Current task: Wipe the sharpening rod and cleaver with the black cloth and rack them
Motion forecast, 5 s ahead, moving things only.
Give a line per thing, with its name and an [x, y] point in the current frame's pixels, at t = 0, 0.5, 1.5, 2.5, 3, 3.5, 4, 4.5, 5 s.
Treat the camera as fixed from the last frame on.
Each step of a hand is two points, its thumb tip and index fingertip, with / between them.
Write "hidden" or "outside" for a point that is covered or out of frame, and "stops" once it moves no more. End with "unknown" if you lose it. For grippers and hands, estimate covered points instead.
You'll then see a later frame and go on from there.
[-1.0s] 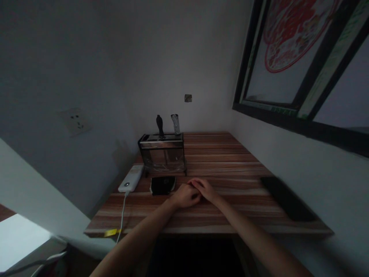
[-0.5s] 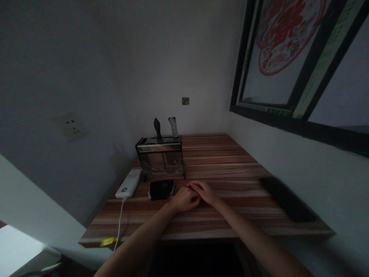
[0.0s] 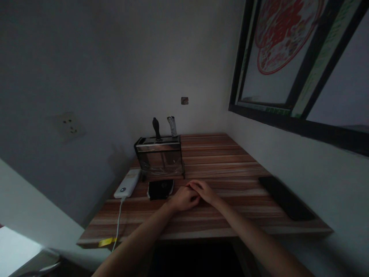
left hand: [198, 199]/[198, 200] [198, 199]/[198, 200] [198, 199]/[198, 200] [198, 199]/[198, 201] [197, 198]/[196, 200] [136, 158]/[133, 153] [140, 155]/[142, 148] [142, 156]/[144, 150] [147, 152]/[148, 145]
right hand: [191, 184]/[186, 187] [190, 184]/[186, 187] [190, 185]/[187, 188] [190, 185]/[186, 187] [191, 184]/[188, 186] [189, 164]/[189, 160] [179, 155]/[182, 140] [178, 155]/[178, 142] [185, 153]/[183, 138]

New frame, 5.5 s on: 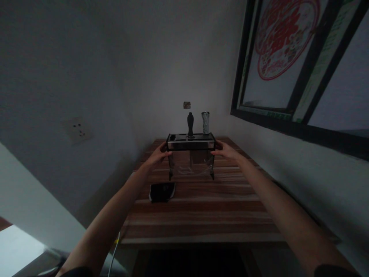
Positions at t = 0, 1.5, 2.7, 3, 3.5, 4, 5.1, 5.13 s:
black and steel knife rack: [191, 156] [201, 163] stops
black cloth with white edge: [162, 192] [162, 192] [164, 193] [163, 193] [180, 207] [206, 202] [203, 201] [203, 201]
black-handled sharpening rod: [190, 132] [201, 141] stops
left hand: [172, 153]/[172, 141] [182, 161]/[179, 146] [167, 185]/[168, 180] [165, 189]/[168, 182] [180, 205]/[183, 199] [202, 201]/[205, 192] [201, 191]/[199, 188] [201, 192]/[200, 188]
right hand: [211, 153]/[208, 140] [221, 161]/[218, 150] [231, 175]/[231, 170] [226, 178]/[226, 174] [230, 178]/[231, 172] [235, 176]/[234, 172] [194, 134]/[189, 133] [194, 136]/[189, 135]

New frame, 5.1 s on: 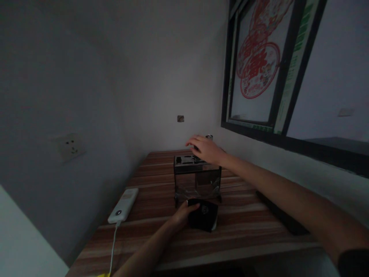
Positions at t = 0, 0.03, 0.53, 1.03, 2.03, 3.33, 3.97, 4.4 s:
black cloth with white edge: [202, 215] [202, 215] [202, 215] [203, 217] [204, 217] [205, 215] [204, 214] [200, 204]
black-handled sharpening rod: [196, 157] [196, 157] [196, 153] [199, 143] [205, 120] [212, 194] [217, 196] [210, 200]
left hand: [199, 205]/[198, 201] [200, 205]/[198, 201] [200, 206]/[202, 201] [200, 206]/[202, 202] [201, 207]/[203, 204] [201, 205]/[203, 202] [202, 206]/[204, 203] [195, 196]/[196, 194]
right hand: [191, 148]/[186, 147] [190, 149]/[186, 149] [190, 156]/[190, 158] unknown

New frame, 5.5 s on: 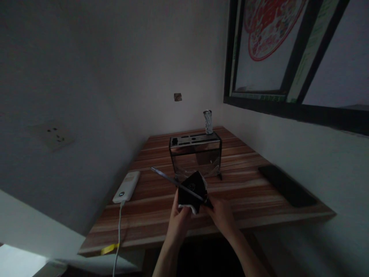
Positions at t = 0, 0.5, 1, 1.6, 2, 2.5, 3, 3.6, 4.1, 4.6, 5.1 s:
black cloth with white edge: [193, 192] [190, 192] [190, 195] [194, 194] [192, 196] [177, 185] [155, 175] [167, 182] [196, 195] [195, 196] [193, 197]
black-handled sharpening rod: [186, 189] [179, 190] [179, 193] [184, 191] [182, 193] [185, 194] [182, 194] [186, 195] [188, 189] [185, 192] [184, 192]
left hand: [189, 202]/[184, 187] [194, 199]/[189, 192] [196, 199]/[187, 191] [201, 201]/[193, 193] [198, 200]/[191, 193] [178, 188]/[176, 185] [154, 176]/[154, 173] [168, 182]/[167, 179] [198, 197]/[196, 192] [198, 201]/[196, 195] [197, 200]/[194, 193]
right hand: [203, 205]/[202, 201] [200, 208]/[195, 202] [202, 211]/[194, 205] [206, 210]/[200, 203] [204, 211]/[199, 205] [200, 209]/[197, 205] [198, 211]/[197, 208] [198, 210]/[198, 209] [202, 209]/[197, 204] stops

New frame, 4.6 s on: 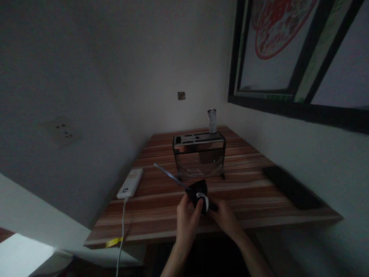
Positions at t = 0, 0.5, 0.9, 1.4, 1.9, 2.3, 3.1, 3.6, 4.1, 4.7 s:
black cloth with white edge: [198, 195] [196, 195] [194, 195] [182, 188] [157, 172] [158, 174] [197, 194] [196, 195] [192, 194] [163, 173]
left hand: [201, 200]/[199, 193] [200, 199]/[197, 192] [198, 197]/[194, 189] [186, 188]/[181, 181] [158, 171]/[156, 167] [159, 172]/[159, 170] [202, 197]/[197, 187] [200, 197]/[196, 189] [196, 195]/[192, 189] [165, 172]/[163, 170]

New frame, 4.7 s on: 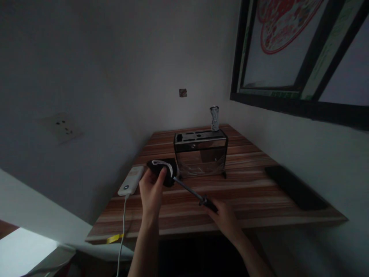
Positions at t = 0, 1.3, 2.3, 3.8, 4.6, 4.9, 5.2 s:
black cloth with white edge: [164, 171] [186, 185] [197, 194] [156, 166] [188, 187] [198, 195] [197, 195]
left hand: [166, 170]/[164, 167] [189, 184]/[185, 179] [201, 196]/[197, 190] [158, 163]/[157, 163] [192, 187]/[189, 182] [202, 196]/[197, 187] [201, 196]/[196, 188]

